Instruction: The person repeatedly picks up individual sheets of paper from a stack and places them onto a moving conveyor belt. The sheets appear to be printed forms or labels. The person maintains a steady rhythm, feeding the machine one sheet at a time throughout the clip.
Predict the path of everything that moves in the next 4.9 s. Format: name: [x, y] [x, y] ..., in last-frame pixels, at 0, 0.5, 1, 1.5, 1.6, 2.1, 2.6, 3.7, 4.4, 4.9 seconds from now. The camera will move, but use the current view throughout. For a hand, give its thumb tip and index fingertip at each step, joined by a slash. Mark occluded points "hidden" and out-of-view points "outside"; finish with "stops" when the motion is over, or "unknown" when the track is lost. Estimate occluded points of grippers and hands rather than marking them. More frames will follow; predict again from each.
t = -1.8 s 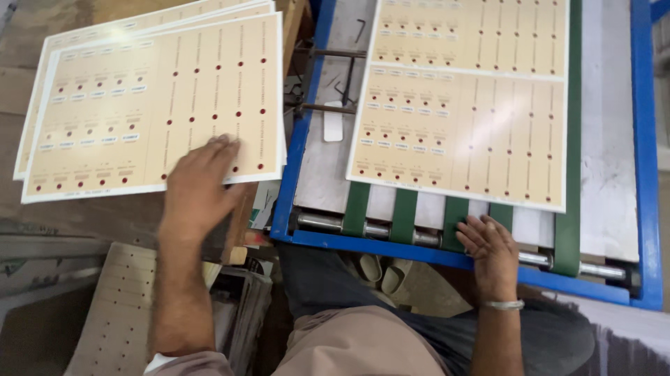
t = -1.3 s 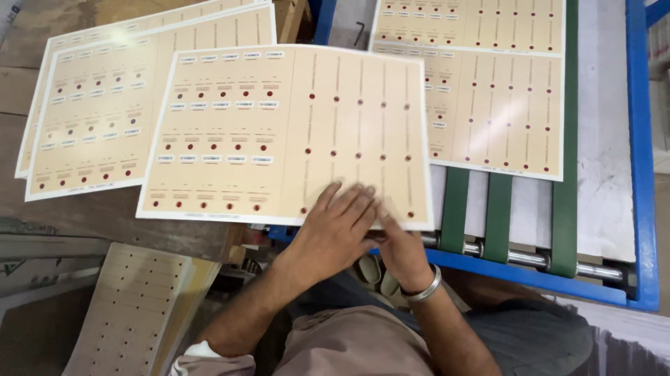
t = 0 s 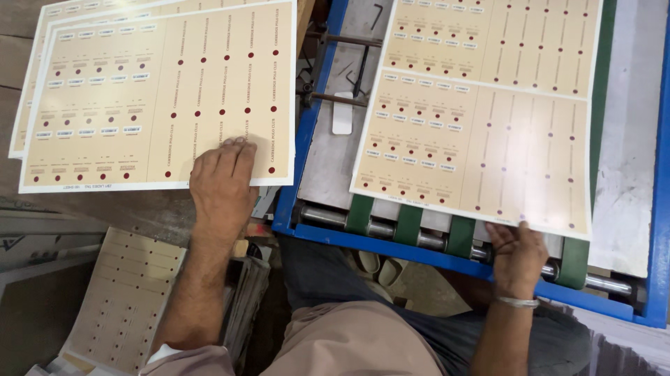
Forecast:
cream printed label sheet: [473, 151] [463, 49] [463, 49] [463, 49] [463, 49] [463, 49] [463, 49] hidden hidden hidden
cream printed label sheet: [162, 102] [247, 124] [452, 133] [467, 180] [462, 176] [464, 147] [469, 27] stops
cream printed label sheet: hidden [88, 90] [149, 87] [149, 94] [150, 96] [158, 98] [267, 131] [458, 168] [455, 24] [455, 24]
cream printed label sheet: hidden hidden hidden hidden hidden hidden [105, 91] [161, 94] [160, 93] [293, 122]
left hand: [244, 164]/[250, 144] [335, 206]/[346, 173] [267, 163]/[256, 127] [242, 158]/[243, 135] [243, 157]/[244, 137] [241, 171]/[247, 144] [371, 231]/[372, 192] [238, 154]/[245, 133] [231, 169]/[240, 136] [379, 233]/[379, 191]
right hand: [526, 223]/[519, 214] [398, 225]/[389, 202] [538, 206]/[549, 202] [549, 245]/[558, 240] [546, 240]/[558, 233] [523, 228]/[513, 220] [389, 217]/[381, 196] [550, 236]/[566, 233] [533, 214]/[525, 207] [396, 208]/[393, 186]

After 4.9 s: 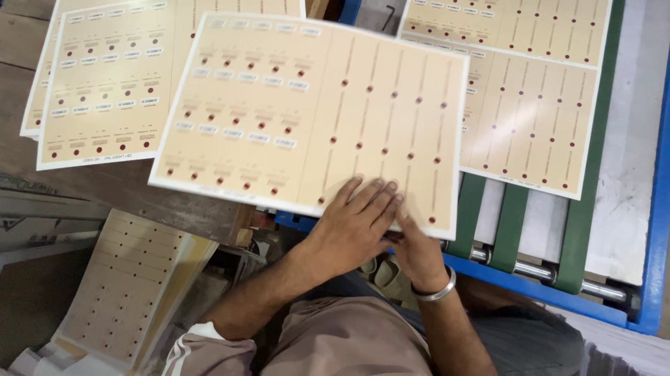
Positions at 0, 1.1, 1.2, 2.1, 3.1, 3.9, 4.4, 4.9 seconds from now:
cream printed label sheet: [312, 120] [481, 166] [478, 159] [478, 27] [478, 27] [478, 27] [478, 27] hidden
cream printed label sheet: [147, 81] [174, 93] [173, 95] [344, 117] [478, 166] [474, 28] stops
cream printed label sheet: hidden hidden hidden [157, 93] [191, 94] [272, 100] [486, 151] [497, 181]
cream printed label sheet: hidden hidden hidden hidden hidden [86, 75] [86, 75] [177, 65]
left hand: [387, 235]/[390, 193] [258, 151]/[260, 124] [253, 152]/[261, 127] [369, 206]/[364, 156] [268, 146]/[261, 124] [355, 187]/[363, 157] [281, 135]/[261, 80] [248, 133]/[253, 103]
right hand: [405, 211]/[403, 189] [556, 232]/[566, 225] [557, 226]/[560, 218] [450, 191]/[461, 175] [557, 233]/[564, 230] [424, 214]/[417, 189] [566, 226]/[583, 217] [558, 253]/[566, 245]

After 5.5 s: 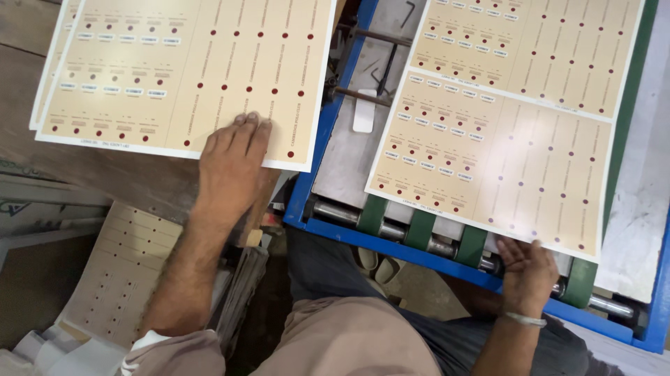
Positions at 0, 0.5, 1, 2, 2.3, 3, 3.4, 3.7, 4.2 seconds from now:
cream printed label sheet: [492, 162] [566, 3] [566, 3] [566, 3] [566, 3] [566, 3] [566, 3] hidden hidden
cream printed label sheet: [188, 78] [303, 139] [507, 140] [507, 160] [504, 146] [575, 15] stops
cream printed label sheet: hidden [196, 47] [196, 47] [196, 59] [190, 68] [206, 81] [346, 129] [464, 135] [508, 159]
left hand: [256, 153]/[264, 123] [383, 242]/[393, 201] unknown
right hand: [540, 243]/[532, 233] [415, 225]/[412, 205] [561, 237]/[585, 219] [548, 243]/[554, 236] [554, 225]/[562, 217] [538, 220]/[534, 213] [413, 210]/[412, 197] [522, 205]/[525, 207] [551, 228]/[557, 223]

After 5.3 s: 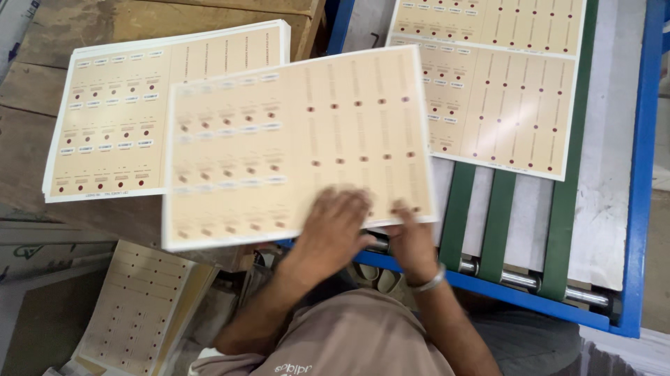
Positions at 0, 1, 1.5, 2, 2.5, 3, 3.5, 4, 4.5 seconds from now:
cream printed label sheet: [298, 148] [442, 147] [430, 22] stops
cream printed label sheet: [152, 113] [171, 119] [176, 121] [311, 142] [461, 163] [440, 151] [417, 38] stops
cream printed label sheet: hidden hidden hidden [155, 111] [169, 117] [175, 119] [170, 122] [316, 142] [450, 163]
left hand: [365, 236]/[363, 199] [242, 189]/[251, 168] [233, 188]/[236, 164] [344, 224]/[336, 187] [244, 183]/[249, 162] [246, 181]/[245, 164] [236, 193]/[241, 166] [342, 223]/[330, 181] [247, 176]/[250, 163]
right hand: [402, 208]/[397, 205] [532, 216]/[534, 207] [481, 218]/[479, 209] [425, 198]/[430, 188] [540, 234]/[555, 236] [523, 222]/[531, 213] [485, 220]/[485, 211] [428, 205]/[437, 194] [543, 241]/[554, 246]

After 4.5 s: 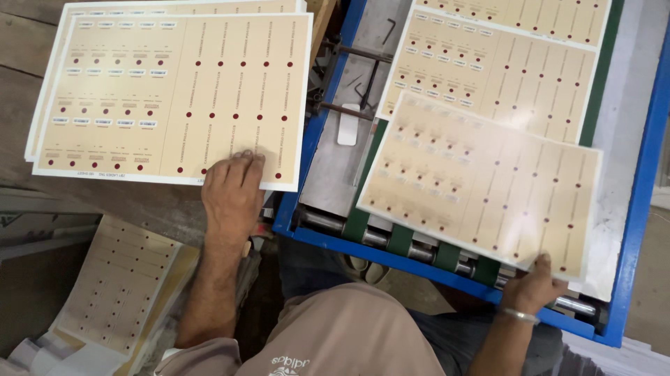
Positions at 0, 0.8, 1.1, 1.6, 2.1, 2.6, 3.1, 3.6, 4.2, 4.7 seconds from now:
cream printed label sheet: [482, 183] [480, 70] [480, 70] [480, 70] [480, 70] [480, 70] [480, 70] [480, 70] [480, 70] hidden
cream printed label sheet: [176, 99] [175, 106] [210, 121] [386, 157] [462, 196] [458, 175] [511, 47] stops
cream printed label sheet: hidden hidden [67, 80] [67, 80] [163, 95] [173, 106] [160, 98] [339, 144] [469, 191] [464, 169]
cream printed label sheet: hidden hidden hidden hidden hidden hidden hidden [164, 66] [177, 90] [180, 99]
left hand: [256, 170]/[261, 157] [250, 190]/[257, 160] [301, 200]/[309, 173] [306, 201]/[294, 170] [251, 169]/[253, 153] [244, 178]/[252, 159] [229, 171]/[236, 146] [355, 215]/[352, 177] [253, 167]/[261, 150] [253, 176]/[262, 153]
right hand: [544, 255]/[553, 260] [503, 244]/[500, 235] [434, 233]/[429, 215] [494, 223]/[501, 216] [543, 270]/[552, 273] [538, 243]/[540, 234] [478, 230]/[471, 219] [436, 219]/[444, 204] [541, 258]/[556, 258] [537, 235]/[541, 226]

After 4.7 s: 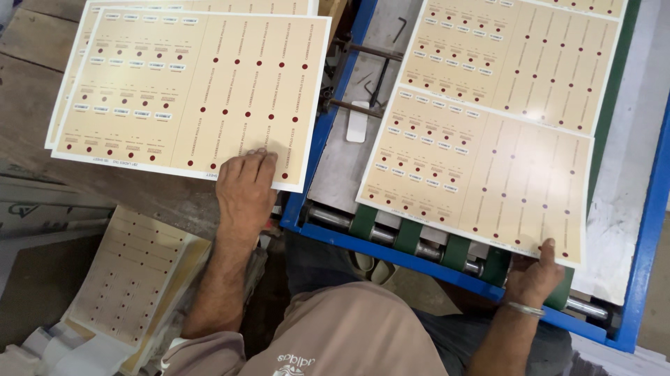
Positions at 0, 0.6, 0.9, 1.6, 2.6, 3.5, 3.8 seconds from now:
cream printed label sheet: [476, 172] [508, 138] [508, 138] [508, 138] [508, 138] [508, 138] hidden
cream printed label sheet: [194, 96] [219, 104] [322, 142] [487, 191] [492, 145] [538, 67] [538, 67]
cream printed label sheet: hidden [88, 68] [88, 68] [190, 83] [192, 92] [394, 152] [492, 171]
left hand: [263, 174]/[273, 152] [274, 185]/[283, 153] [385, 243]/[387, 201] [264, 165]/[270, 146] [260, 178]/[270, 150] [323, 198]/[309, 157] [271, 163]/[273, 143]
right hand: [549, 241]/[553, 232] [466, 228]/[463, 213] [416, 215]/[409, 207] [546, 263]/[562, 263] [525, 214]/[514, 209] [498, 207]/[502, 208] [564, 244]/[574, 252]

